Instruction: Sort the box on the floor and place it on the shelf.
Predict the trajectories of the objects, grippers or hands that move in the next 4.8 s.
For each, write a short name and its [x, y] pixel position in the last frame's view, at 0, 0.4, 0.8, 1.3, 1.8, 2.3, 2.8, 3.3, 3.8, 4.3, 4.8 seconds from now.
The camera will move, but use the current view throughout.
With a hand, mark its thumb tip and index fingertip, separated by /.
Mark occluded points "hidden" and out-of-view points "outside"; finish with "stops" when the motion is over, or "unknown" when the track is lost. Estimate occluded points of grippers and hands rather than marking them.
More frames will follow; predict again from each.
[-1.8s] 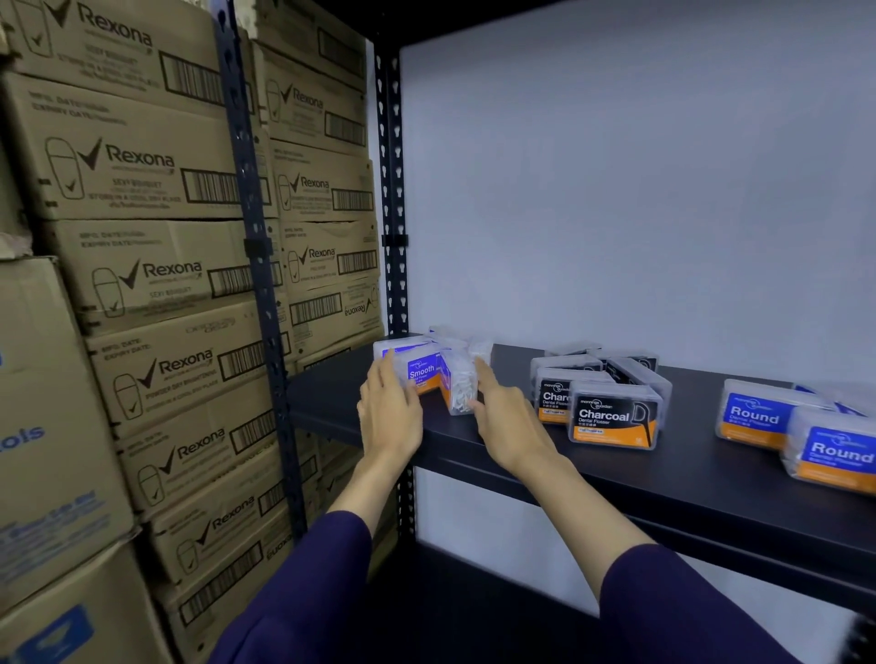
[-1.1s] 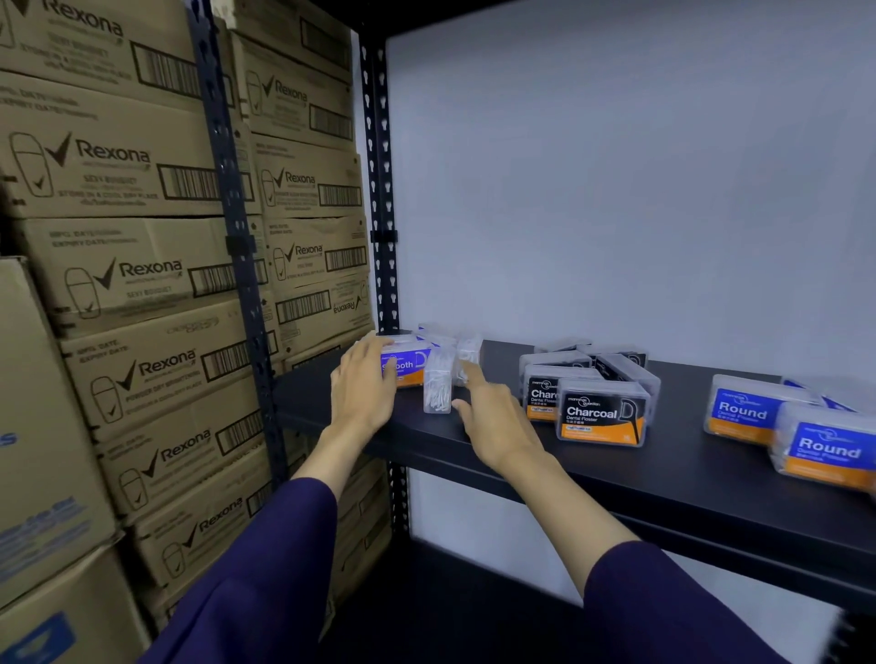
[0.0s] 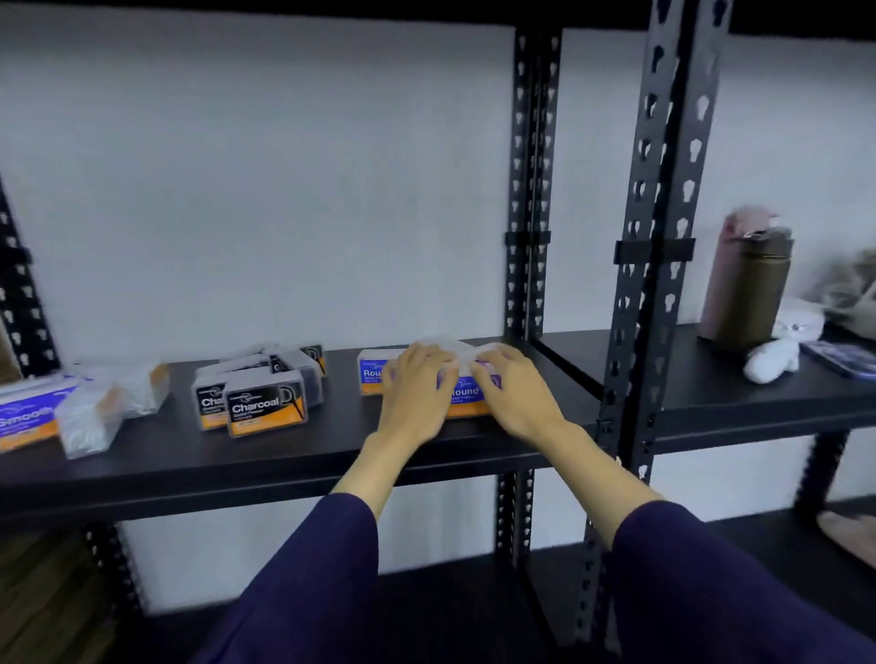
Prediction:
blue Round floss box: [468, 393] [470, 390] [474, 389] [481, 388] [487, 391] stops
blue Round floss box: [426, 381] [423, 386] [423, 389] [415, 391] [422, 398] stops
blue Round floss box: [376, 371] [376, 371] [376, 371] [376, 371] [376, 371] [376, 371] [389, 362] [391, 366] [405, 365] [418, 366] [416, 368]
left hand: [449, 362]/[455, 358] [459, 372]/[441, 356] [461, 384]/[433, 363] [422, 378]/[406, 365] [428, 377]/[413, 366] [438, 393]/[414, 362] [384, 344]/[387, 336] [393, 364]/[383, 345] [389, 354]/[399, 345] [414, 357]/[422, 359] [428, 400]/[406, 355]
right hand: [476, 366]/[472, 361] [482, 365]/[473, 360] [493, 361]/[478, 364] [483, 360]/[485, 361] [496, 357]/[493, 364] [480, 378]/[481, 367] [494, 357]/[494, 349] [500, 340]/[501, 333] [495, 348]/[490, 350] [501, 347]/[489, 348] [487, 389]/[494, 360]

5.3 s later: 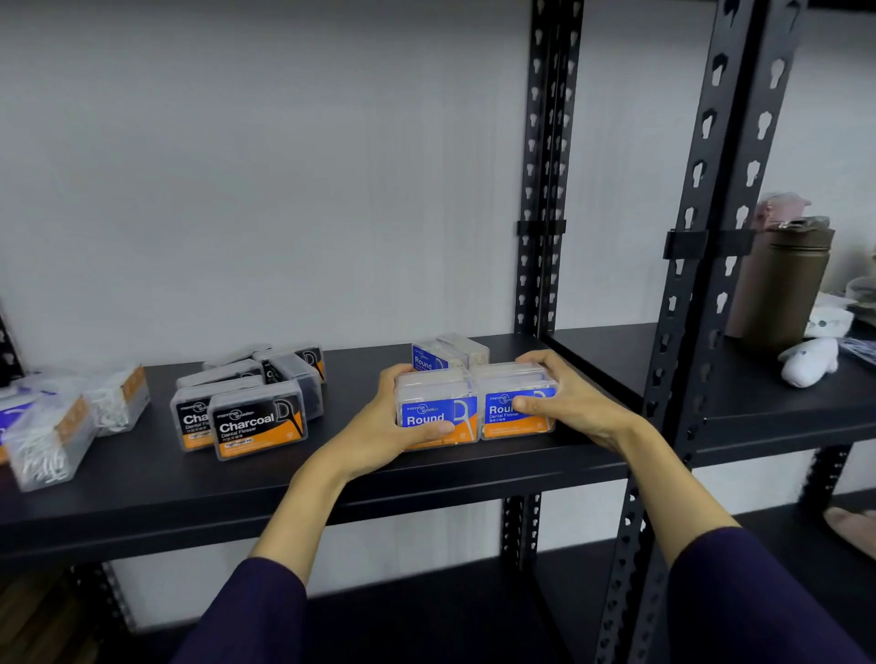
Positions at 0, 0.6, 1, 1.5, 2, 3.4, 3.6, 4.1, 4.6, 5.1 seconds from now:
blue Round floss box: [468, 350] [468, 350] [469, 355] [450, 351] [498, 355] stops
left hand: [449, 423]/[419, 366] [444, 403]/[404, 352] [451, 419]/[402, 359] [456, 423]/[420, 352] [454, 420]/[414, 353] [466, 427]/[437, 371] [466, 423]/[436, 371] [430, 359]/[407, 329] [196, 380]/[215, 361] [187, 402]/[203, 390]
right hand: [512, 404]/[516, 369] [512, 342]/[502, 354] [430, 344]/[453, 325] [439, 350]/[422, 349] [502, 349]/[478, 343] [512, 395]/[510, 367] [514, 395]/[512, 363] [533, 356]/[533, 343] [309, 350]/[301, 330] [243, 429]/[250, 401]

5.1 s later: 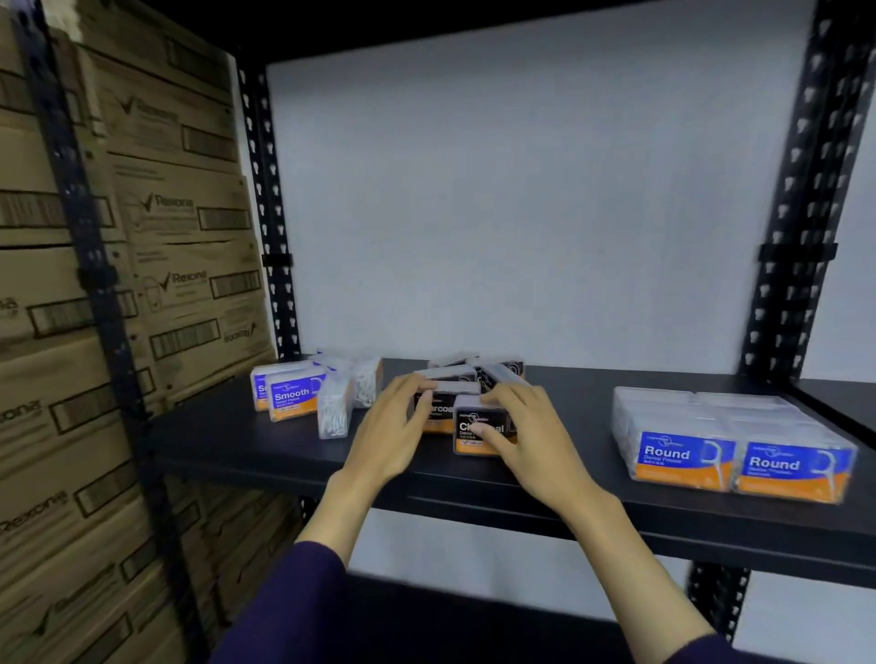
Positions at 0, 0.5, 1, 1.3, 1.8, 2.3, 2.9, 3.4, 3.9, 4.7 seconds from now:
black Charcoal floss box: [441, 408] [415, 412] [415, 412] [417, 416] [415, 427] stops
black Charcoal floss box: [449, 376] [449, 376] [449, 376] [449, 376] [449, 376] [449, 376] [449, 383] [423, 395] stops
black Charcoal floss box: [501, 375] [501, 375] [501, 375] [501, 375] [501, 375] [501, 375] [493, 382] [493, 395] stops
purple Smooth floss box: [335, 405] [330, 400] [325, 394] stops
left hand: [429, 393]/[439, 385] [377, 389]/[378, 379] [360, 380]/[371, 373] [429, 396]/[426, 393] [441, 423]/[424, 404] [437, 396]/[429, 383] [450, 383]/[449, 365] [425, 386]/[444, 383] [433, 416]/[434, 377] [430, 351]/[435, 347]
right hand: [473, 425]/[479, 402] [489, 421]/[489, 402] [489, 423]/[490, 397] [491, 423]/[490, 396] [485, 429]/[481, 397] [487, 412]/[491, 387] [503, 381]/[512, 377] [504, 389]/[493, 379] [489, 432]/[502, 387] [486, 442]/[509, 372]

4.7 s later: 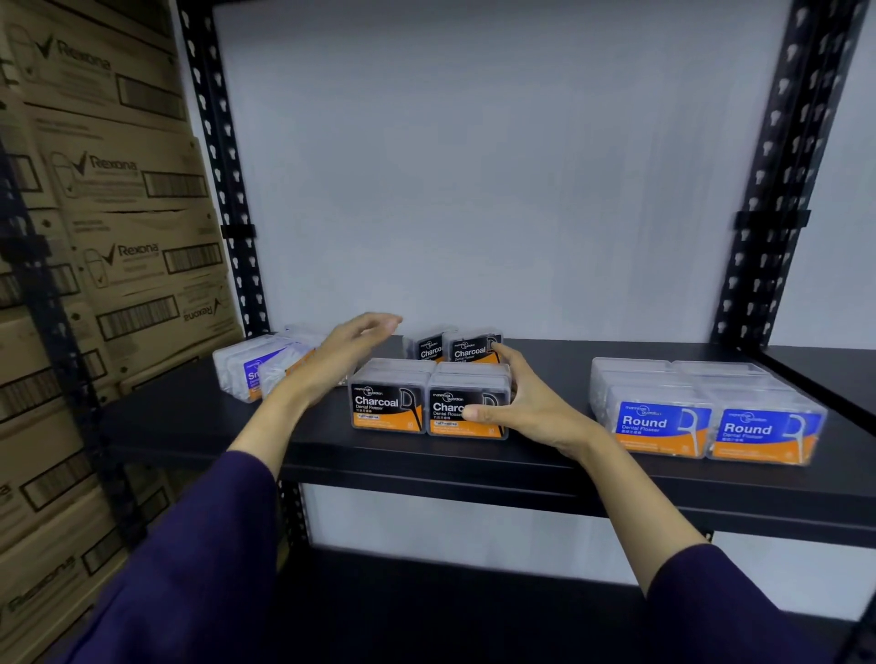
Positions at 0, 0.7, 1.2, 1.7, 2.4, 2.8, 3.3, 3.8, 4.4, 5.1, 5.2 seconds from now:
black Charcoal floss box: [474, 348] [479, 350] [474, 357] [476, 356] [474, 358] [473, 359] [473, 357] [457, 355] stops
black Charcoal floss box: [427, 346] [427, 346] [427, 346] [420, 346] [407, 356] stops
purple Smooth floss box: [256, 371] [256, 371] [256, 371] [256, 371] [256, 371] [256, 371] [256, 371] [256, 371] [244, 375] [228, 374] [221, 378]
left hand: [404, 324]/[409, 320] [484, 344]/[487, 324] [487, 336]/[491, 337] [410, 345]/[418, 331] [377, 339]/[387, 350] [404, 387]/[391, 348] [409, 392]/[398, 353] [344, 327]/[354, 320] [255, 365]/[258, 353] [207, 368]/[223, 349] [207, 364]/[220, 352]
right hand: [464, 417]/[487, 345] [462, 408]/[486, 342] [462, 405]/[512, 340] [462, 406]/[504, 343] [462, 412]/[498, 349] [453, 426]/[472, 366] [452, 419]/[484, 354] [454, 328]/[457, 306] [290, 388]/[277, 370] [286, 381]/[294, 352] [285, 382]/[287, 356]

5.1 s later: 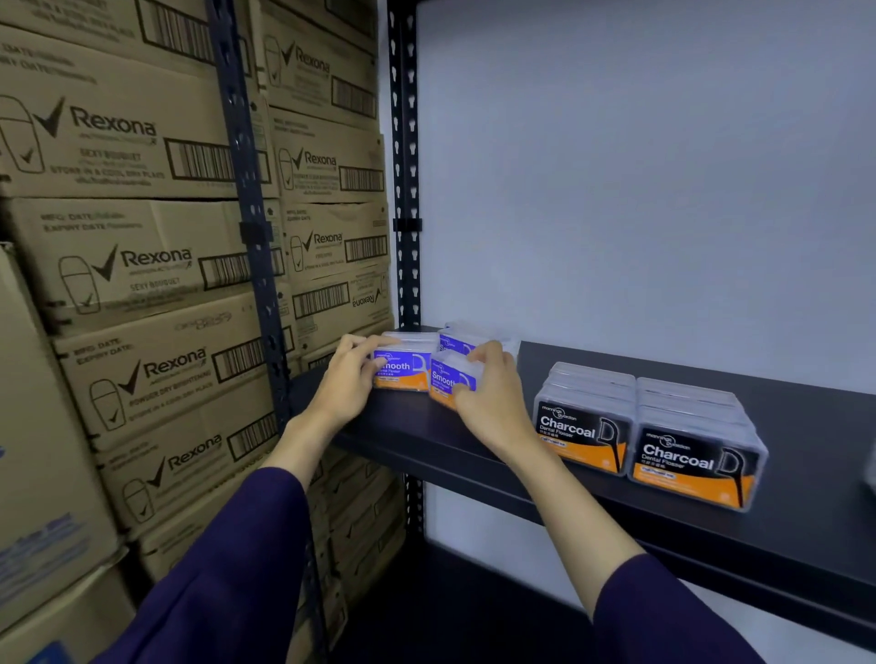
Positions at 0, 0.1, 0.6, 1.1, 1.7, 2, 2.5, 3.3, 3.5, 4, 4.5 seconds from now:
purple Smooth floss box: [411, 340] [411, 340] [411, 340] [422, 345] [457, 361] stops
purple Smooth floss box: [460, 342] [460, 342] [460, 342] [460, 342] [460, 342] [460, 342] [467, 344] [408, 352] stops
left hand: [380, 357]/[396, 341] [382, 354]/[395, 344] [388, 338]/[387, 332] [412, 348]/[422, 342] [452, 349]/[464, 352] [458, 327]/[471, 322] [445, 347]/[462, 340] [416, 339]/[426, 337] [416, 339]/[424, 342] [494, 326]/[512, 316] [381, 328]/[388, 325]
right hand: [459, 384]/[468, 355] [458, 385]/[462, 358] [445, 393]/[465, 353] [436, 398]/[476, 350] [424, 395]/[484, 346] [430, 392]/[486, 345] [432, 394]/[484, 349] [430, 398]/[483, 350] [430, 399]/[484, 350] [431, 384]/[489, 349] [445, 358]/[472, 332]

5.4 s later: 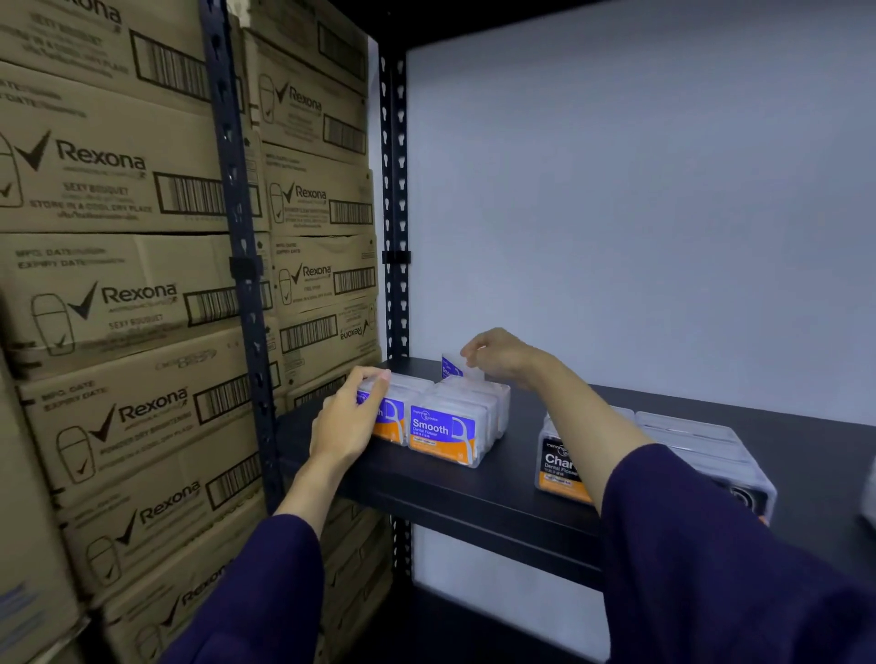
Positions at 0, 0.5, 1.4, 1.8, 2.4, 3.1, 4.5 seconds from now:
purple Smooth floss box: [445, 430] [445, 430] [445, 430] [444, 432] [444, 434] [489, 460] [489, 460]
purple Smooth floss box: [461, 401] [461, 401] [465, 399] [467, 397] [458, 399] [511, 432] [511, 432]
purple Smooth floss box: [408, 385] [408, 385] [408, 385] [394, 383] stops
purple Smooth floss box: [479, 390] [479, 390] [479, 387] [479, 386] [472, 387] [506, 406] [506, 406]
purple Smooth floss box: [460, 368] [451, 367] [418, 376] [414, 373] [408, 375] stops
left hand: [382, 372]/[385, 376] [383, 371]/[387, 376] [383, 371]/[386, 373] [376, 352]/[382, 363] [382, 375]/[385, 369] [473, 347]/[491, 327] [692, 384]/[692, 370]
right hand: [476, 360]/[474, 364] [449, 366]/[451, 354] [426, 385]/[454, 373] [426, 389]/[519, 379] [415, 400]/[485, 387] [567, 352]/[573, 328] [794, 422]/[779, 386]

